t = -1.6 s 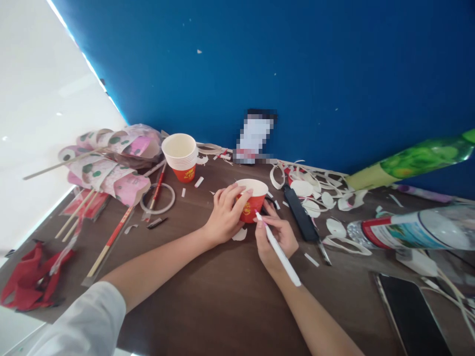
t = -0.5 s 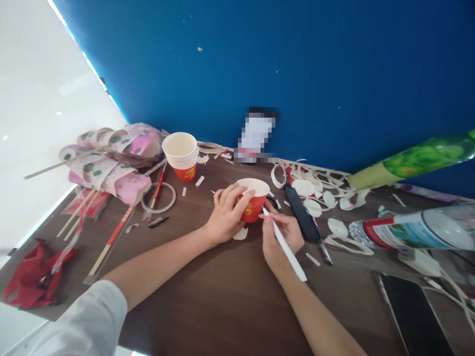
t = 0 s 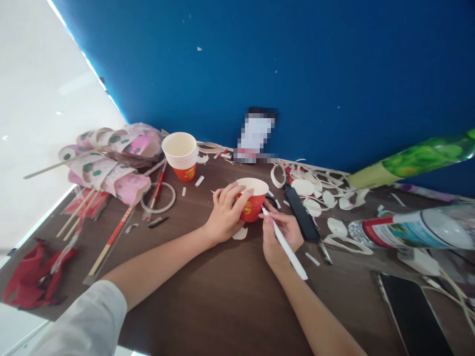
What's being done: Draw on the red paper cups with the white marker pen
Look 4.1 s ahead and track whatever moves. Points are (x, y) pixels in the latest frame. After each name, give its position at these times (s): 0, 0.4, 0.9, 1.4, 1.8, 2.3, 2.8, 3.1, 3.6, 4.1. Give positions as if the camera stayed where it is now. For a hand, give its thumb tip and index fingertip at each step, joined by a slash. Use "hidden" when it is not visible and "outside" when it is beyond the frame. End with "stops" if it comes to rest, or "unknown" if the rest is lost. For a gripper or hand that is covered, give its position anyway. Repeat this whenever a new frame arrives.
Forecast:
white marker pen: (286, 245) (292, 244) (288, 243) (294, 240) (293, 241) (292, 244) (290, 244) (291, 245) (292, 243) (299, 235)
right hand: (264, 215)/(267, 214) (272, 214)/(273, 212) (268, 213)/(269, 213) (274, 211)/(275, 212) (272, 210)/(272, 213) (271, 214)/(271, 214) (268, 214)/(267, 213) (269, 214)/(269, 213) (271, 212)/(271, 212) (279, 208)/(279, 209)

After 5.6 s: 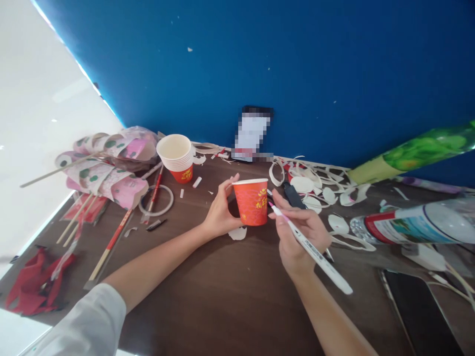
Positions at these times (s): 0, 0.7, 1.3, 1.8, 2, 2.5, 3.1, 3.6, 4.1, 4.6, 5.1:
white marker pen: (309, 247) (302, 243) (305, 244) (303, 246) (301, 245) (301, 243) (297, 241) (299, 241) (298, 240) (305, 240) (304, 240)
right hand: (275, 213)/(279, 213) (266, 210)/(269, 212) (268, 212)/(270, 214) (266, 213)/(267, 216) (264, 214)/(266, 216) (266, 212)/(268, 215) (264, 212)/(265, 213) (268, 210)/(268, 209) (267, 210)/(267, 209) (274, 209)/(272, 221) (273, 209)/(270, 221)

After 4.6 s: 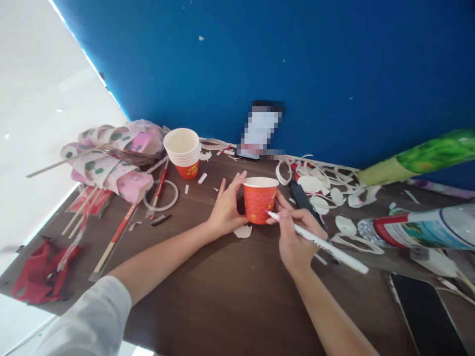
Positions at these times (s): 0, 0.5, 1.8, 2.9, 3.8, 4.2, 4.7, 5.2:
red paper cup: (260, 201) (260, 201) (256, 198) (252, 192) (251, 194) (254, 195) stops
white marker pen: (315, 240) (314, 241) (298, 243) (306, 231) (272, 224) (287, 243) stops
left hand: (258, 216)/(249, 180) (258, 216)/(248, 180) (249, 210)/(245, 178) (243, 209)/(241, 171) (249, 212)/(238, 171) (247, 210)/(247, 177) stops
right hand: (283, 208)/(280, 220) (281, 208)/(278, 220) (266, 214)/(270, 219) (299, 201)/(287, 200) (251, 211)/(266, 193) (263, 214)/(269, 211) (261, 213)/(265, 213) (262, 213)/(264, 213)

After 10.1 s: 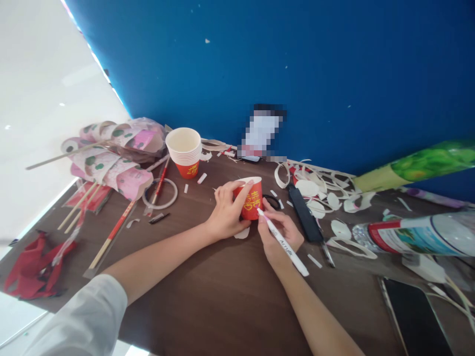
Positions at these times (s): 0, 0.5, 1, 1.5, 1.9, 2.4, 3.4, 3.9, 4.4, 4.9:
red paper cup: (251, 199) (252, 199) (255, 200) stops
left hand: (245, 214)/(251, 181) (244, 215)/(252, 180) (246, 212)/(252, 183) (246, 212)/(255, 189) (246, 212)/(256, 189) (246, 212)/(256, 189) stops
right hand: (258, 215)/(262, 213) (263, 215)/(265, 211) (267, 214)/(271, 212) (267, 214)/(271, 211) (266, 214)/(271, 211) (272, 213)/(280, 209) (271, 214)/(276, 211) (269, 215)/(272, 210) (269, 215)/(270, 210) (268, 217)/(272, 214)

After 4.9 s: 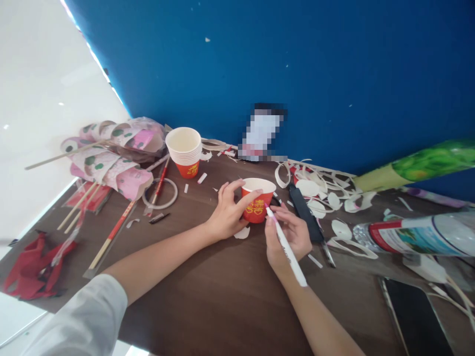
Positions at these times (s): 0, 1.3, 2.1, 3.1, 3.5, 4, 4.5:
white marker pen: (286, 247) (287, 247) (289, 247) (284, 244) (283, 245) (289, 249) (299, 251)
left hand: (247, 211)/(259, 191) (248, 210)/(262, 193) (246, 211)/(262, 189) (250, 216)/(258, 188) (250, 215)/(258, 188) (249, 215)/(256, 186) (245, 214)/(254, 182)
right hand: (269, 217)/(273, 214) (264, 218)/(269, 216) (267, 218)/(271, 215) (262, 217)/(269, 213) (261, 218)/(267, 212) (267, 217)/(270, 217) (282, 222)/(273, 219)

